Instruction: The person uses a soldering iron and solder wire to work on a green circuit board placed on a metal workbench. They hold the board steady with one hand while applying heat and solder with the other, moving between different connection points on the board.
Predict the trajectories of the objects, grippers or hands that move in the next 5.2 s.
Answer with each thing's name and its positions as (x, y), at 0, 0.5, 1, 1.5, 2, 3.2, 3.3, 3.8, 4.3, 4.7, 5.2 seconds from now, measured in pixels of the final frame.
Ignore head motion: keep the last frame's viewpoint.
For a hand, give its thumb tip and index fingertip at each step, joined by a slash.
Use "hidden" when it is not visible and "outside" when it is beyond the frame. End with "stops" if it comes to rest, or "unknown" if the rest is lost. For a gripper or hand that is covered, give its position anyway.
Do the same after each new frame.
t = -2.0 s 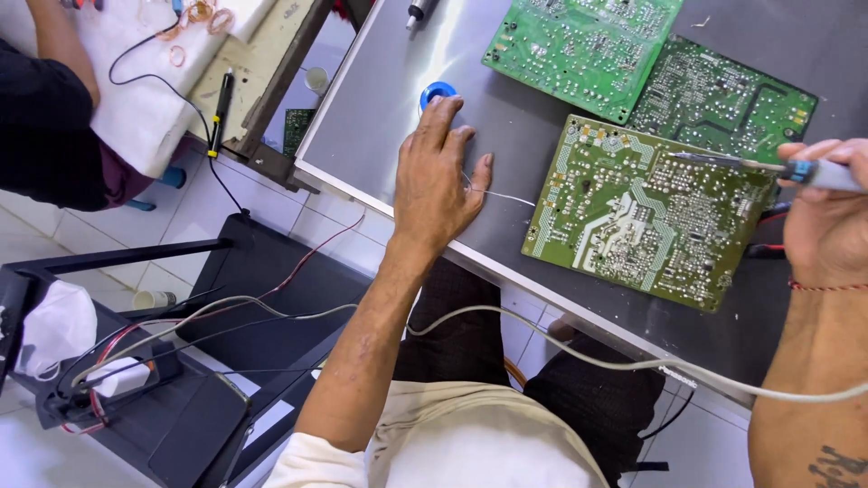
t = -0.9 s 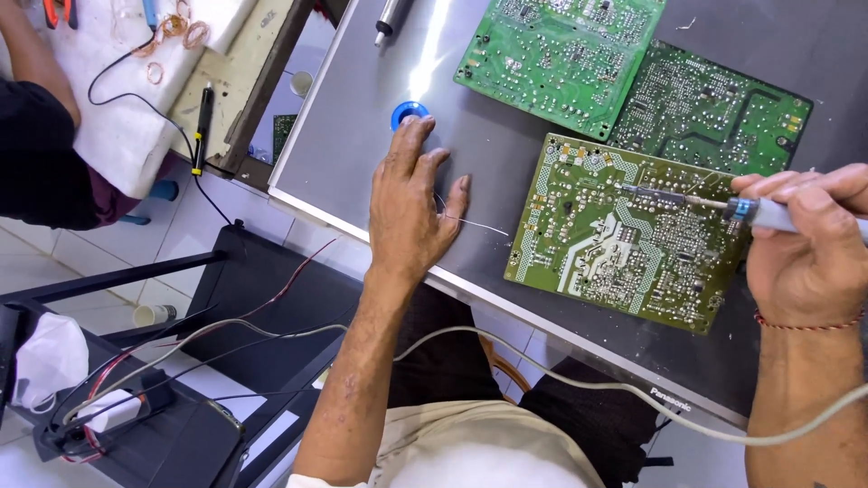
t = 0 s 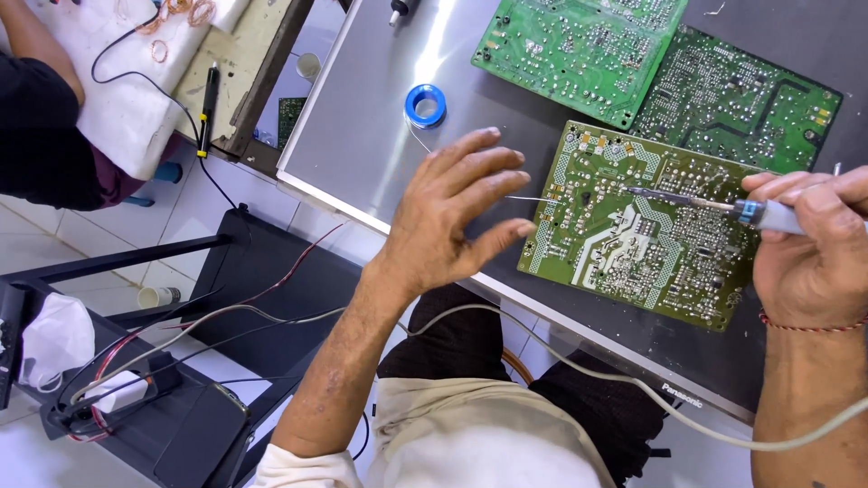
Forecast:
soldering iron with grey-blue handle: (770, 216) (761, 216) (744, 218) (731, 221) (715, 256) (654, 260) stops
thin silver solder wire: (515, 198) (529, 195) (519, 190) (516, 199) (514, 208) (519, 214) stops
left hand: (525, 228)/(525, 178) (527, 202)/(530, 178) (519, 199)/(520, 187) (524, 203)/(520, 210) (516, 212)/(509, 222) (519, 217)/(515, 224) (519, 217)/(514, 223) (521, 217)/(517, 224) (520, 217)/(518, 224) (521, 216)/(517, 224) (527, 217)/(525, 223)
right hand: (807, 196)/(797, 206) (799, 199)/(790, 204) (777, 202)/(778, 203) (759, 206)/(772, 208) (742, 245)/(756, 250) (680, 241)/(690, 257) stops

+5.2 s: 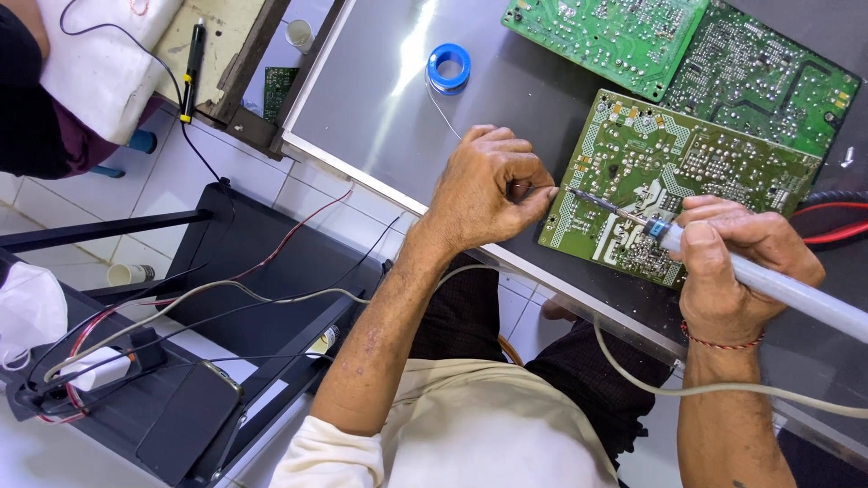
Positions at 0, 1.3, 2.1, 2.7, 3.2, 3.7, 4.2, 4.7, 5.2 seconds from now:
soldering iron with grey-blue handle: (677, 239) (674, 238) (684, 238) (713, 188) (706, 195) (707, 196) (695, 198) stops
thin silver solder wire: (547, 188) (547, 187) (555, 179) (555, 153) (540, 141) (546, 145) (557, 154) stops
left hand: (550, 191)/(547, 197) (551, 189)/(547, 196) (556, 180)/(550, 186) (561, 155)/(552, 159) (542, 146)/(548, 113) (533, 145)/(545, 132) (554, 155)/(551, 158) stops
right hand: (703, 221)/(712, 237) (701, 224)/(710, 235) (715, 221)/(719, 235) (738, 158)/(744, 168) (731, 172)/(739, 186) (731, 172)/(737, 185) (720, 173)/(724, 185) (718, 176)/(724, 190) (720, 176)/(729, 191)

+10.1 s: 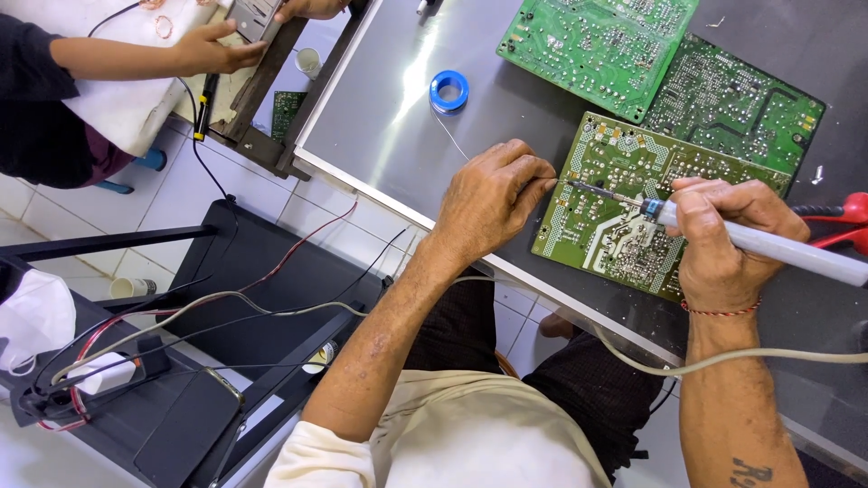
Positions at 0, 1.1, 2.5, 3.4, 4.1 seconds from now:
thin silver solder wire: (555, 180) (556, 179) (557, 180) (545, 163) (539, 156)
left hand: (551, 177)/(549, 177) (553, 178)/(549, 177) (554, 177)/(550, 178) (543, 168)/(536, 167) (531, 163)/(530, 161)

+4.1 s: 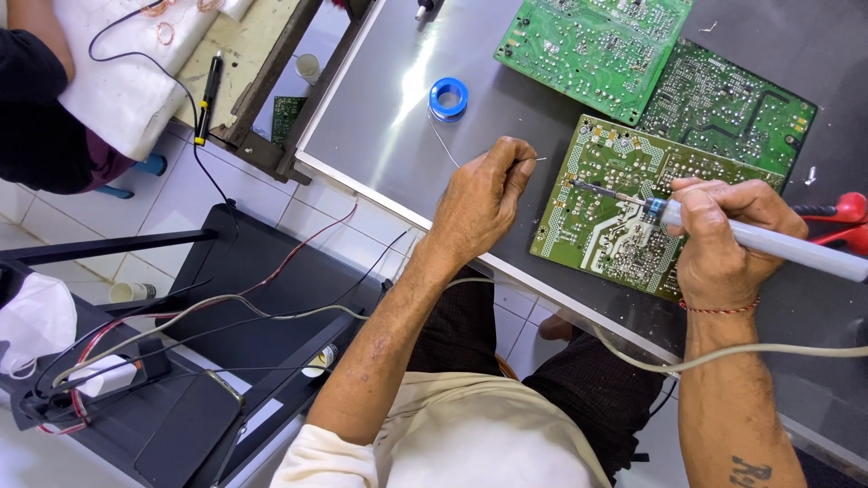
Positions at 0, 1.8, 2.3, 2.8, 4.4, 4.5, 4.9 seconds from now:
soldering iron with grey-blue handle: (677, 213) hidden hidden (789, 336) (816, 305) (811, 265) (741, 257)
thin silver solder wire: (536, 159) (528, 160) (528, 155) (531, 156) (534, 160) (538, 167) (490, 150)
left hand: (528, 165)/(527, 164) (527, 162)/(522, 175) (526, 161)/(526, 164) (532, 161)/(527, 170) (530, 163)/(530, 164) (533, 164)/(530, 173) (507, 149)/(504, 159)

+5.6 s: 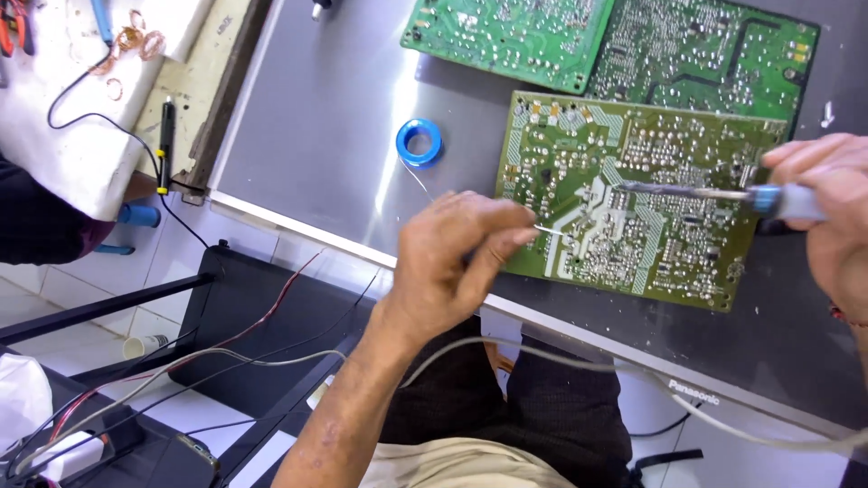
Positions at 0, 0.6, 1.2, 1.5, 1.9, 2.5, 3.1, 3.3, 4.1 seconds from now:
soldering iron with grey-blue handle: (787, 201) (773, 211) (786, 179) (794, 177) (774, 183) (744, 200) (736, 205) stops
thin silver solder wire: (540, 228) (504, 161) (537, 188) (564, 189) (565, 190) (568, 199) stops
left hand: (529, 233)/(529, 223) (495, 181)/(510, 145) (540, 194)/(527, 199) (557, 194)/(545, 187) (559, 196)/(545, 186) (563, 204)/(547, 198) (557, 199)/(545, 200) stops
right hand: (825, 185)/(821, 174) (805, 195)/(797, 189) (818, 157)/(808, 170) (823, 153)/(809, 183) (804, 163)/(778, 169) (773, 177)/(789, 175) (761, 183)/(772, 178) stops

